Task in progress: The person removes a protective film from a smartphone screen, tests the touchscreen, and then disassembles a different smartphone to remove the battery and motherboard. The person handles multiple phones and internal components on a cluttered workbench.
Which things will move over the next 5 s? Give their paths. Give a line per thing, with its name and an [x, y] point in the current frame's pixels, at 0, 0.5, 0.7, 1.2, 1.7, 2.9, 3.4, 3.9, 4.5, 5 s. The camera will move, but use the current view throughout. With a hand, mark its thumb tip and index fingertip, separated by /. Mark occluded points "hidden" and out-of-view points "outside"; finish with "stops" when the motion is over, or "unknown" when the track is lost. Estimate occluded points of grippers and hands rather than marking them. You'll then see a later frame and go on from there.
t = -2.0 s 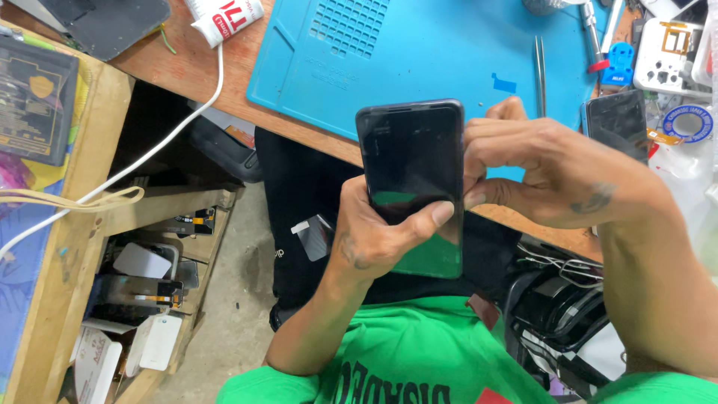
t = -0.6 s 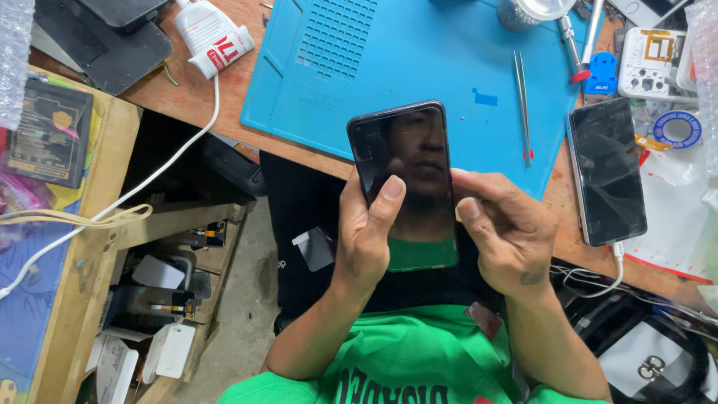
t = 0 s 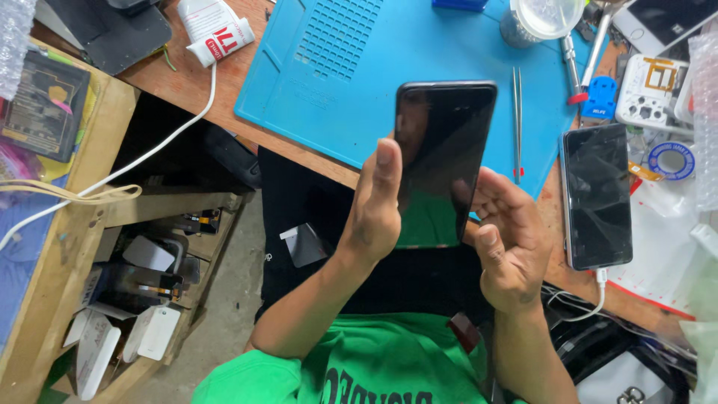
large black smartphone with punch-hole camera: [441, 164] [468, 130] [468, 134] [463, 134] [467, 131] [458, 128] [460, 129] [459, 129] [450, 126] [447, 127]
left hand: [378, 150]/[435, 126] [404, 113]/[468, 99] [400, 114]/[469, 93] [398, 115]/[465, 93] [401, 117]/[464, 104] [382, 129]/[448, 95] [389, 136]/[456, 103] [387, 133]/[454, 99] [377, 116]/[445, 95] [377, 117]/[445, 96]
right hand: [484, 228]/[489, 171] [482, 215]/[501, 174] [443, 247]/[449, 213] [470, 204]/[541, 118] [494, 196]/[537, 137] [424, 237]/[425, 194] [453, 218]/[465, 173] [461, 211]/[476, 165] [473, 233]/[456, 210] [452, 235]/[442, 215]

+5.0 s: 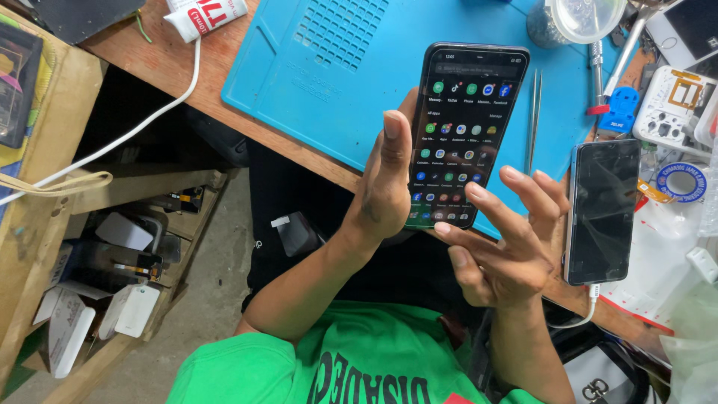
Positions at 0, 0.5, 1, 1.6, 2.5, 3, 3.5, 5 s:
large black smartphone with punch-hole camera: [463, 137] [461, 136] [463, 137] [474, 144] [475, 150] [478, 147] [481, 148] outside
left hand: [387, 121]/[463, 98] [381, 122]/[454, 99] [383, 128]/[457, 103] [394, 135]/[471, 104] [395, 150]/[468, 103] [395, 144]/[473, 114] [403, 144]/[474, 108] [422, 158]/[442, 134]
right hand: [455, 250]/[445, 227] [473, 215]/[524, 164] [448, 223]/[519, 146] [479, 220]/[514, 152] [476, 224]/[518, 150] [469, 230]/[516, 154] [465, 227]/[522, 147] [680, 197]/outside

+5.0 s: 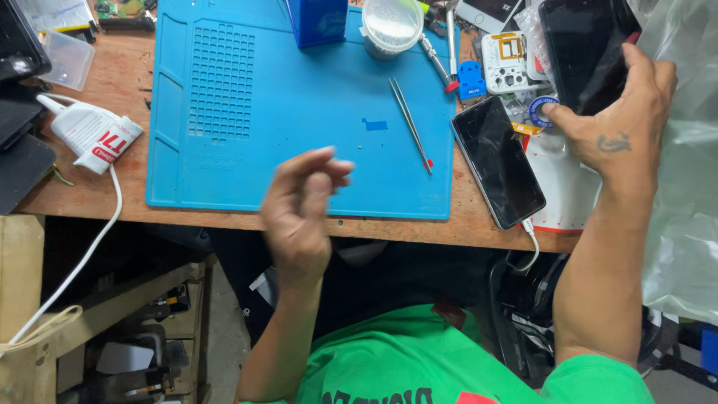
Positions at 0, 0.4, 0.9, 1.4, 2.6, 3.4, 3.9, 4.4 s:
large black smartphone with punch-hole camera: [588, 50] [583, 53] [577, 70] [600, 73] [575, 59] [517, 92] stops
left hand: [315, 184]/[323, 158] [172, 344]/[168, 316] outside/[137, 390] outside [257, 364]/[262, 363] [208, 291]/[231, 294] [97, 260]/[90, 244] outside
right hand: [550, 116]/[628, 57] [548, 116]/[616, 55] [541, 121]/[616, 69] [592, 119]/[625, 76] [545, 110]/[614, 56] [472, 142]/[530, 86] [274, 217]/[279, 174] [279, 201]/[274, 176]

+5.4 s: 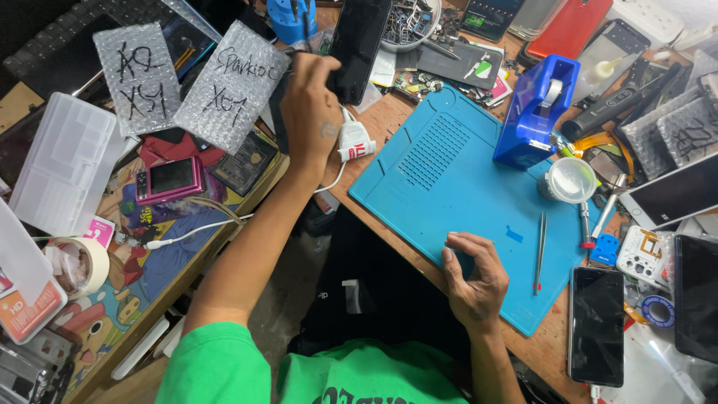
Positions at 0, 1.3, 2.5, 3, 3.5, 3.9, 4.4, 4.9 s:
black phone case: [309, 79] [424, 204] [461, 200] [466, 201] [469, 204] [495, 227] [501, 230] [480, 231]
gold-edged smartphone: hidden hidden hidden hidden [165, 45] [464, 206] [473, 234] [461, 227]
bubble wrap packet marked A2: [138, 79] [138, 79] [138, 79] [158, 98] [175, 116] stops
glossy black phone screen panel: [359, 47] [346, 80] stops
left hand: [322, 91]/[334, 68] [402, 226]/[403, 192] [98, 88]/[36, 38] unknown
right hand: [445, 250]/[451, 240] [432, 236]/[427, 217] [446, 233]/[448, 212] [448, 232]/[443, 214] [450, 235]/[448, 213] [490, 260]/[489, 223] [479, 274]/[495, 224] [429, 288]/[480, 231]

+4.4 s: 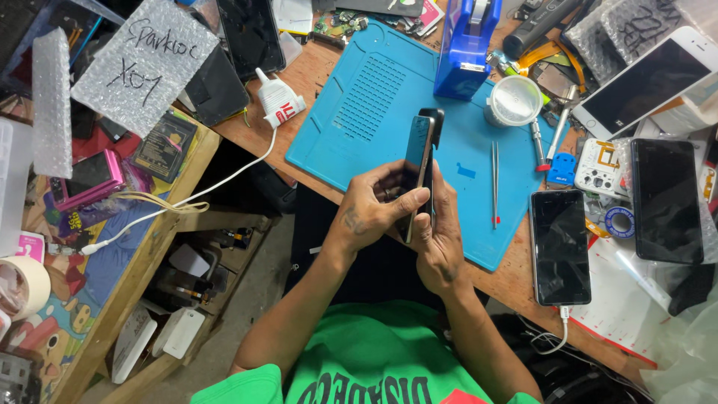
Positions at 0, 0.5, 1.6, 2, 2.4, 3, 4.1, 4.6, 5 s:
black phone case: [432, 168] [411, 173] [403, 166] [429, 161] [424, 171] [423, 182] [393, 214] stops
gold-edged smartphone: [415, 177] [399, 172] [391, 163] [404, 165] [410, 185] [413, 193] [392, 214] stops
left hand: [425, 193]/[426, 172] [397, 186]/[419, 161] [404, 187]/[401, 155] [370, 155]/[377, 132] [363, 166]/[374, 154] [377, 164]/[391, 150] [364, 161]/[390, 160] [367, 162]/[393, 163] [366, 152]/[392, 149]
right hand: [420, 218]/[437, 163] [376, 242]/[418, 173] [398, 215]/[419, 189] [433, 208]/[441, 183] [450, 206]/[450, 185] [450, 210]/[454, 196] [427, 203]/[379, 195] [429, 201]/[379, 198] [433, 198]/[383, 189]

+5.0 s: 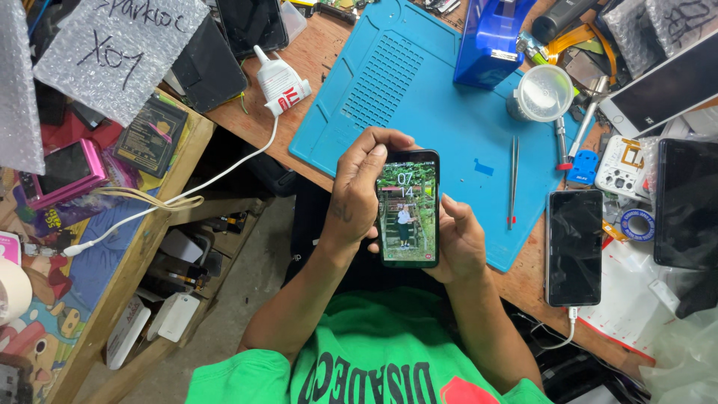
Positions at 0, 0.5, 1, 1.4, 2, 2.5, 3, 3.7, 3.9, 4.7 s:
black phone case: [409, 208] [437, 189] [426, 203] [429, 200] [429, 201] [432, 204] [432, 205] [459, 196] [504, 207] [612, 156]
gold-edged smartphone: [408, 208] [437, 189] [426, 203] [429, 200] [429, 201] [432, 204] [432, 205] [459, 196] [504, 207] [612, 156]
left hand: [381, 146]/[409, 143] [413, 206]/[416, 165] [386, 152]/[396, 126] [375, 155]/[404, 143] [393, 160]/[410, 148] [397, 165]/[413, 152] [397, 165]/[415, 151] [439, 174]/[447, 174] [481, 190]/[484, 190] [466, 190]/[475, 182]
right hand: [450, 195]/[394, 183] [491, 185]/[435, 171] [488, 197]/[418, 178] [492, 192]/[416, 175] [469, 189]/[416, 179] [471, 195]/[416, 183] [471, 192]/[420, 177] [456, 224]/[472, 173] [462, 242]/[518, 179] [571, 183]/[649, 141]

